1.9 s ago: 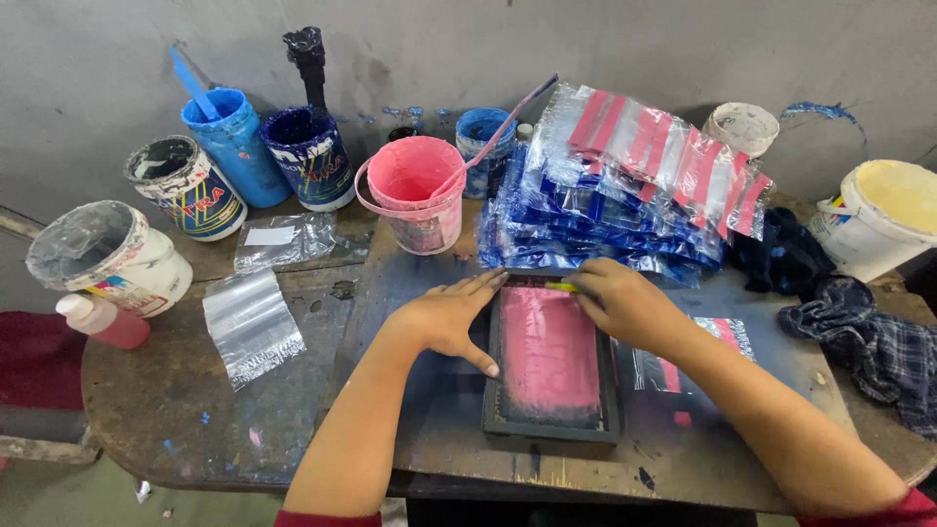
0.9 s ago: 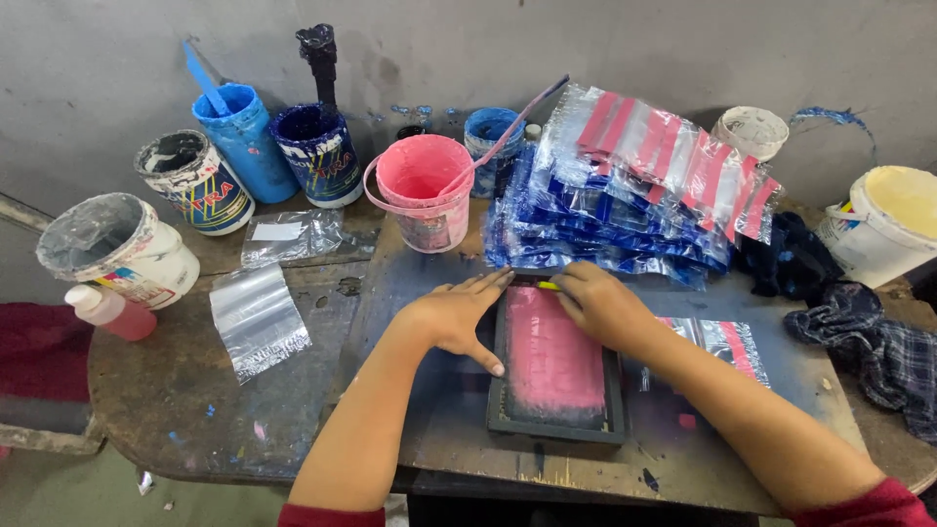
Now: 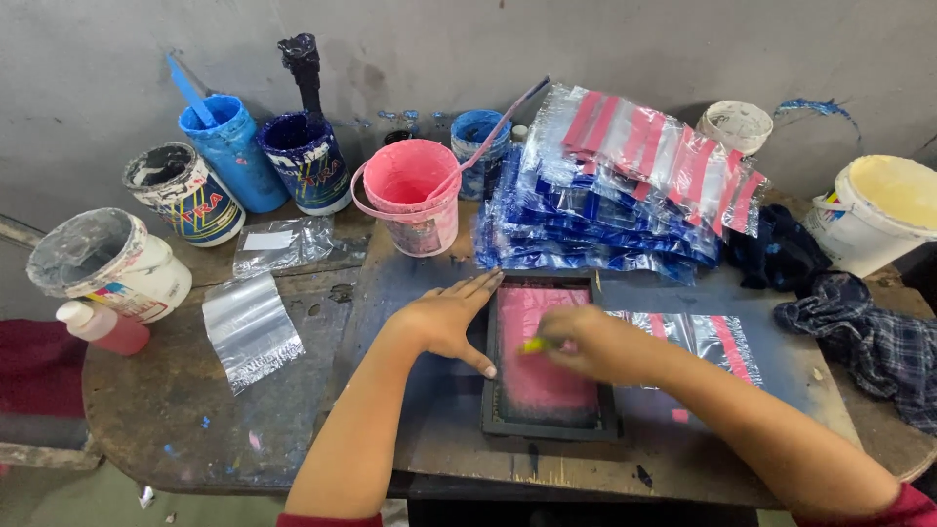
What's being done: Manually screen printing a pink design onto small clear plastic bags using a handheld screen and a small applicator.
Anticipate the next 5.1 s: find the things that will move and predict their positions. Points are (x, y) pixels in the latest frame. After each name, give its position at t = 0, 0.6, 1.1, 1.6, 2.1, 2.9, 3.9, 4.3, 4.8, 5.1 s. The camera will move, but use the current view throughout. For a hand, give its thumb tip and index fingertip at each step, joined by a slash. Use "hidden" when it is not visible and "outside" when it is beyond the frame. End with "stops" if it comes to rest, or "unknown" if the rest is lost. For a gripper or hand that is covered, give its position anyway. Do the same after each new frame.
small yellow squeegee: (534, 346) (548, 369) (561, 300) (571, 363) (556, 289) (548, 361) (535, 386) (540, 297) (541, 365) (554, 299)
left hand: (506, 381)/(497, 283) (506, 381)/(496, 285) (503, 384)/(495, 283) (502, 381)/(496, 282) (504, 384)/(495, 284) (504, 384)/(496, 284) (505, 355)/(501, 266) stops
right hand: (551, 361)/(544, 357) (572, 388)/(561, 382) (574, 315)/(568, 308) (595, 376)/(586, 373) (568, 301)/(563, 295) (571, 371)/(559, 368) (553, 395)/(538, 392) (551, 310)/(545, 303) (558, 376)/(545, 371) (566, 313)/(562, 304)

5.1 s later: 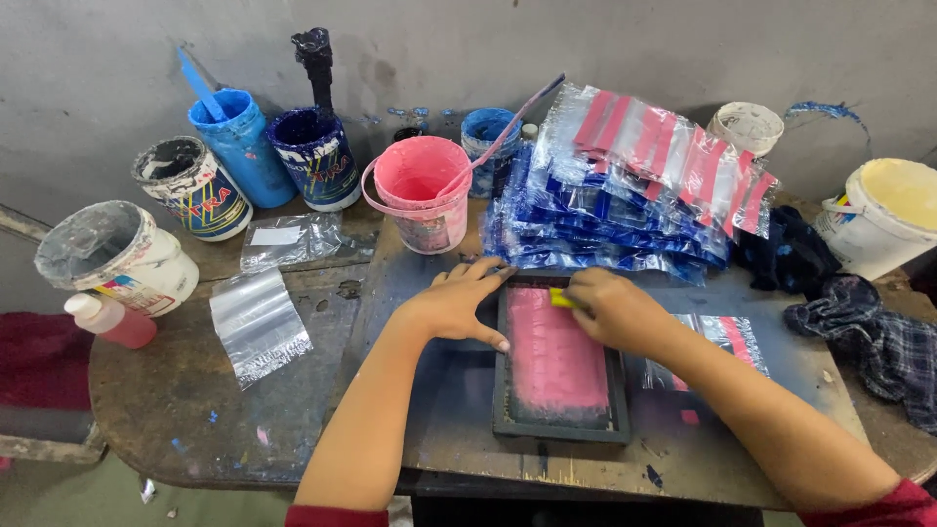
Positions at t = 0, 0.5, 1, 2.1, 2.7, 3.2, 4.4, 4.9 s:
small yellow squeegee: (561, 297) (564, 386) (571, 343) (587, 401) (549, 352) (561, 300) (541, 351) (541, 292)
right hand: (573, 312)/(569, 303) (584, 395)/(565, 389) (588, 356)/(572, 349) (602, 413)/(599, 401) (575, 369)/(563, 360) (578, 318)/(573, 311) (564, 362)/(554, 359) (558, 303)/(549, 296)

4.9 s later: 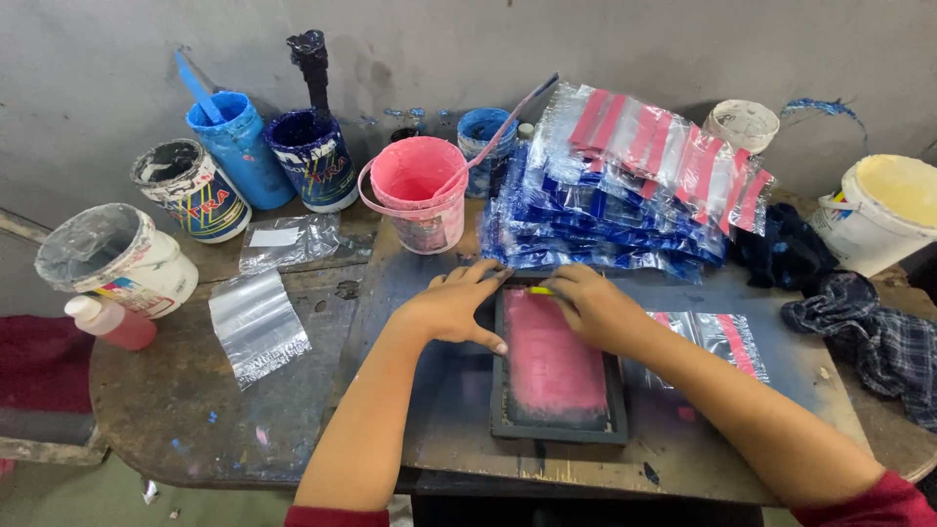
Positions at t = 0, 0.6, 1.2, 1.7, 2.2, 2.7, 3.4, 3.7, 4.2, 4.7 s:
small yellow squeegee: (540, 290) (538, 373) (545, 351) (564, 288) (565, 374) (532, 306) (549, 285) (536, 349) (567, 297) (572, 387)
right hand: (557, 301)/(548, 294) (557, 374)/(547, 377) (574, 356)/(557, 353) (578, 298)/(571, 289) (583, 382)/(576, 385) (551, 315)/(539, 310) (565, 296)/(559, 291) (560, 358)/(550, 356) (578, 306)/(575, 302) (600, 393)/(591, 400)

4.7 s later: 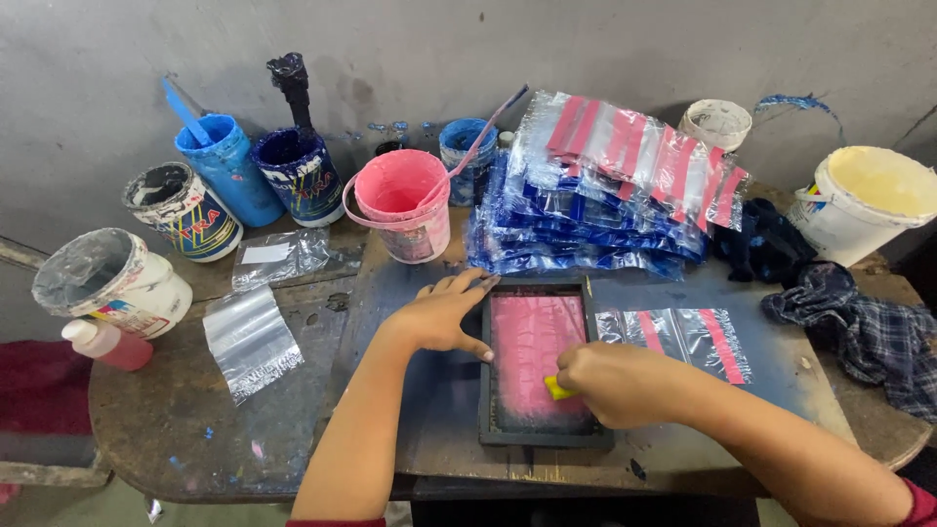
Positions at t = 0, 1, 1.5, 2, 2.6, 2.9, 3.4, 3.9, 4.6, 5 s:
small yellow squeegee: (558, 386) (544, 387) (543, 281) stops
strip of clear plastic bags with pink stripes: (666, 335) (666, 335) (666, 335) (666, 335) (663, 352) (661, 355) (654, 357) (650, 357) stops
left hand: (501, 362)/(490, 285) (500, 361)/(489, 287) (502, 350)/(490, 279) (492, 314)/(469, 324) (498, 322)/(470, 343) (498, 320)/(470, 340) (498, 320)/(468, 339) (498, 320)/(467, 338) (496, 324)/(470, 342) (488, 326)/(465, 341)
right hand: (588, 391)/(580, 398) (562, 394)/(555, 396) (555, 284)/(548, 278) (571, 272)/(572, 269) (616, 327)/(627, 310) (617, 326)/(624, 311) (619, 329)/(626, 316) stops

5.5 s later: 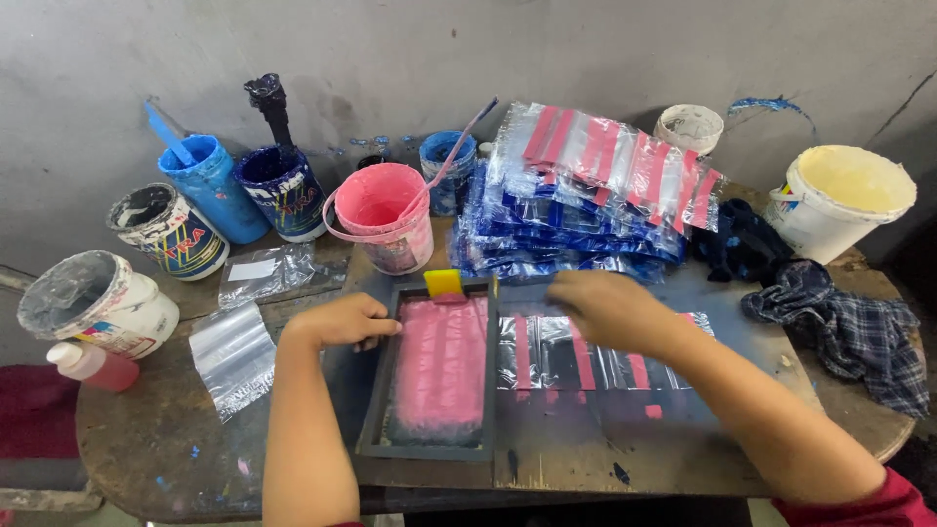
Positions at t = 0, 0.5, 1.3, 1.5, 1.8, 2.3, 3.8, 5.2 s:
black-framed printing screen with pink ink: (436, 366) (398, 363) (382, 347) stops
strip of clear plastic bags with pink stripes: (603, 354) (603, 354) (603, 354) (603, 354) (603, 354) (606, 354) (611, 281) (624, 164)
dark plaid rag: (840, 325) (840, 325) (840, 325) (840, 325) (840, 325) (840, 325) (840, 325) (783, 334)
left hand: (400, 329)/(375, 343) (363, 329)/(325, 342) (347, 311)/(325, 315) (345, 311)/(326, 315) (348, 287)/(330, 284) (493, 335)/(491, 325) (492, 243)/(500, 244) (517, 281)/(515, 260)
right hand: (568, 308)/(550, 300) (508, 401)/(485, 394) (519, 417)/(469, 421) (522, 421)/(470, 421) (536, 410)/(486, 412) (680, 294)/(675, 287) (732, 281)/(719, 270) (862, 318)/(848, 314)

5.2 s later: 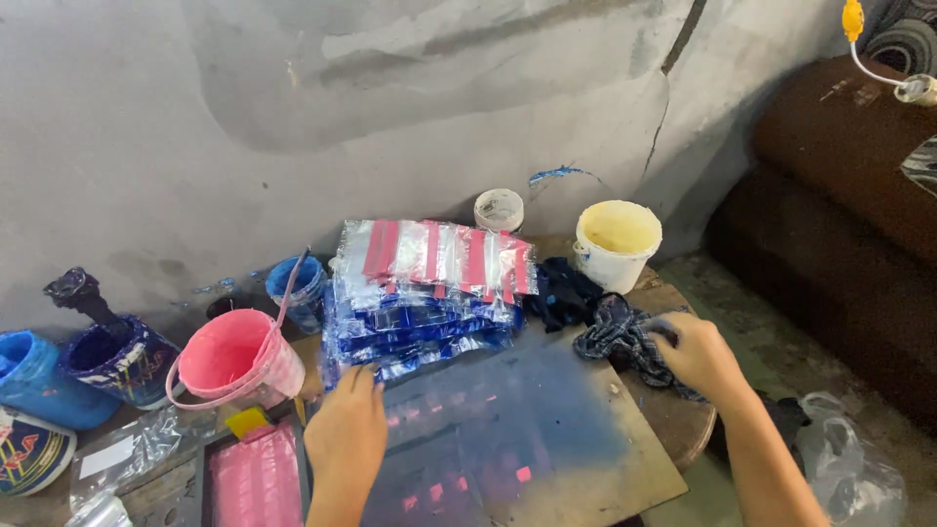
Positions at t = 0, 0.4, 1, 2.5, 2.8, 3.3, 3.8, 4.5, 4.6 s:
dark plaid rag: (632, 340) (650, 337) (553, 358) (528, 365) (527, 365) (517, 395) (520, 402) (530, 380) (548, 361)
left hand: (377, 390)/(372, 369) (361, 407)/(369, 382) (349, 408)/(351, 392) (362, 424)/(364, 402) (362, 423)/(364, 401) (367, 427)/(368, 396) (366, 426)/(369, 394) (364, 427)/(368, 398) (361, 426)/(366, 404)
right hand: (652, 333)/(646, 331) (605, 353)/(608, 345) (455, 382)/(447, 371) (432, 419)/(416, 427) (423, 411)/(406, 418) (459, 474)/(420, 495) (460, 499)/(424, 513) (437, 481)/(421, 452) (448, 398)/(437, 400)

